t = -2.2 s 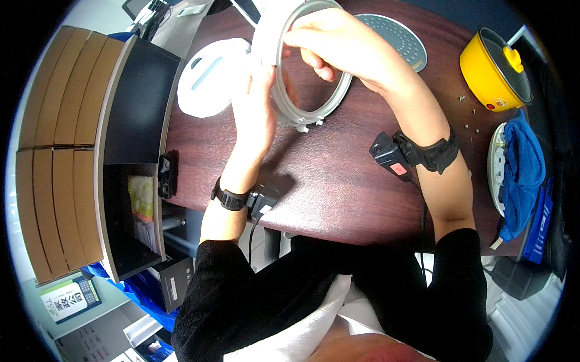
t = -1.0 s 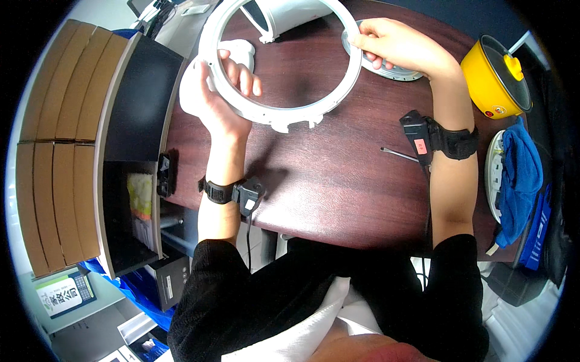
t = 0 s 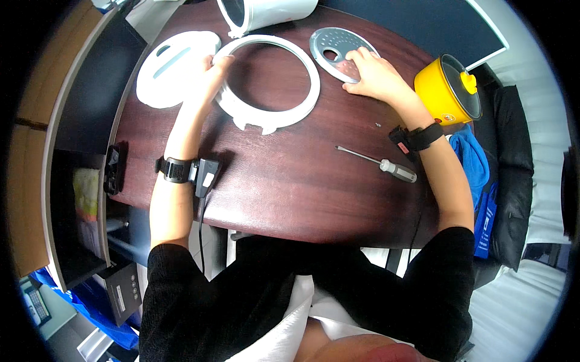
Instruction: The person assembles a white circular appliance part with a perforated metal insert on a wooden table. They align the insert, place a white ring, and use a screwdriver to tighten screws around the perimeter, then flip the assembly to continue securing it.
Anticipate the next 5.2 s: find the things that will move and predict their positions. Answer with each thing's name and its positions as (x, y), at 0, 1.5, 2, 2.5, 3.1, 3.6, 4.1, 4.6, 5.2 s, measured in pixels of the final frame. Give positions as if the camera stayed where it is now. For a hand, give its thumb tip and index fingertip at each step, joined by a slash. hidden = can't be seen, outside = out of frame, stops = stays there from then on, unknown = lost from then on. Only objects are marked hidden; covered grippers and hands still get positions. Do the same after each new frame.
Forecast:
white plastic lid frame ring: (266, 80) (284, 98) stops
perforated metal disc: (344, 55) (292, 83) (290, 87) (291, 86) (297, 86) (294, 88) (293, 84) (292, 88) (293, 95)
left hand: (228, 59)/(221, 63) (241, 67)/(244, 75) (246, 72)/(245, 76) (246, 77)/(242, 78) (248, 78)/(243, 77) (249, 76)/(244, 76) (241, 68)/(239, 70) (246, 74)/(242, 75) (253, 77)/(246, 75)
right hand: (349, 83)/(350, 57) (345, 99)/(342, 111) (331, 108)/(330, 126) (350, 80)/(353, 88) (345, 72)/(356, 87) (340, 84)/(350, 97) (345, 84)/(347, 95) (339, 91)/(349, 102) (340, 101)/(351, 111)

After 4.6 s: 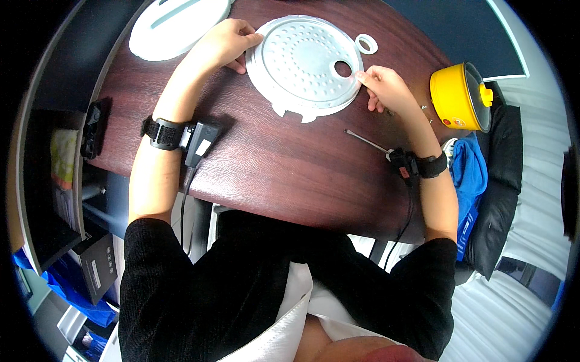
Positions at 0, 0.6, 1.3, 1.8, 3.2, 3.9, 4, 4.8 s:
perforated metal disc: (311, 60) (311, 68) (307, 73) (306, 74) (302, 76) (306, 76) (306, 75) (300, 72)
left hand: (260, 36)/(254, 36) (268, 41)/(258, 37) (268, 103)/(278, 38) (263, 124)/(285, 43) (260, 48)/(258, 37) (269, 109)/(296, 50) (269, 108)/(296, 50) (270, 107)/(320, 95)
right hand: (356, 74)/(363, 87) (356, 84)/(365, 96) (345, 105)/(364, 97) (344, 104)/(363, 94) (324, 41)/(326, 35) (322, 40)/(325, 38) (321, 40)/(323, 36) (414, 136)/(411, 129)

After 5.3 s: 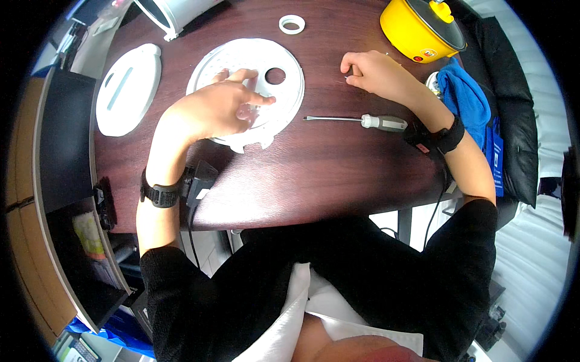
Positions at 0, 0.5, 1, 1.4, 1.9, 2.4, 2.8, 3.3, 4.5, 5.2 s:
small silver screw: (346, 77) (348, 77) (346, 76) (332, 73) (293, 67) (290, 69) (290, 70) (295, 73) (294, 70) (293, 62)
left hand: (241, 123)/(270, 100) (242, 120)/(271, 100) (246, 113)/(273, 97) (248, 110)/(271, 95) (245, 110)/(270, 96) (249, 111)/(272, 96) (250, 111)/(274, 98) (254, 110)/(271, 97) stops
right hand: (348, 76)/(349, 70) (352, 77)/(352, 69) (352, 75)/(353, 68) (338, 72)/(343, 67) (296, 64)/(309, 62) (295, 65)/(306, 62) (296, 67)/(307, 66) (304, 68)/(307, 64) (300, 65)/(309, 65) (301, 60)/(311, 61)

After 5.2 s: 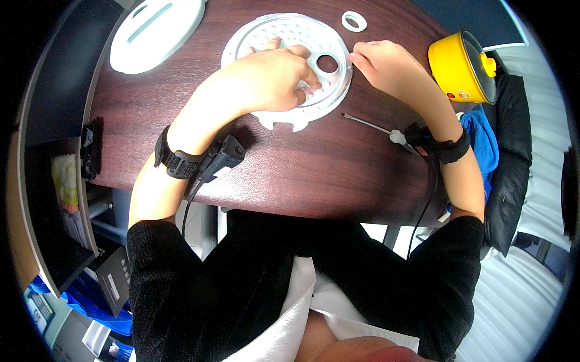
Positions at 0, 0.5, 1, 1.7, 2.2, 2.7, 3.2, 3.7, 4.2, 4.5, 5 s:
small silver screw: (349, 56) (347, 67) (350, 66) (342, 62) (347, 55) (346, 61) (350, 66) (348, 68) (354, 77) stops
right hand: (353, 56)/(361, 60) (350, 64)/(354, 60) (358, 66)/(359, 62) (350, 65)/(349, 58) (352, 54)/(357, 52) (353, 64)/(348, 59) (356, 65)/(352, 60) (355, 64)/(351, 59) (362, 77)/(359, 68) (356, 76)/(360, 72) (357, 75)/(363, 73)

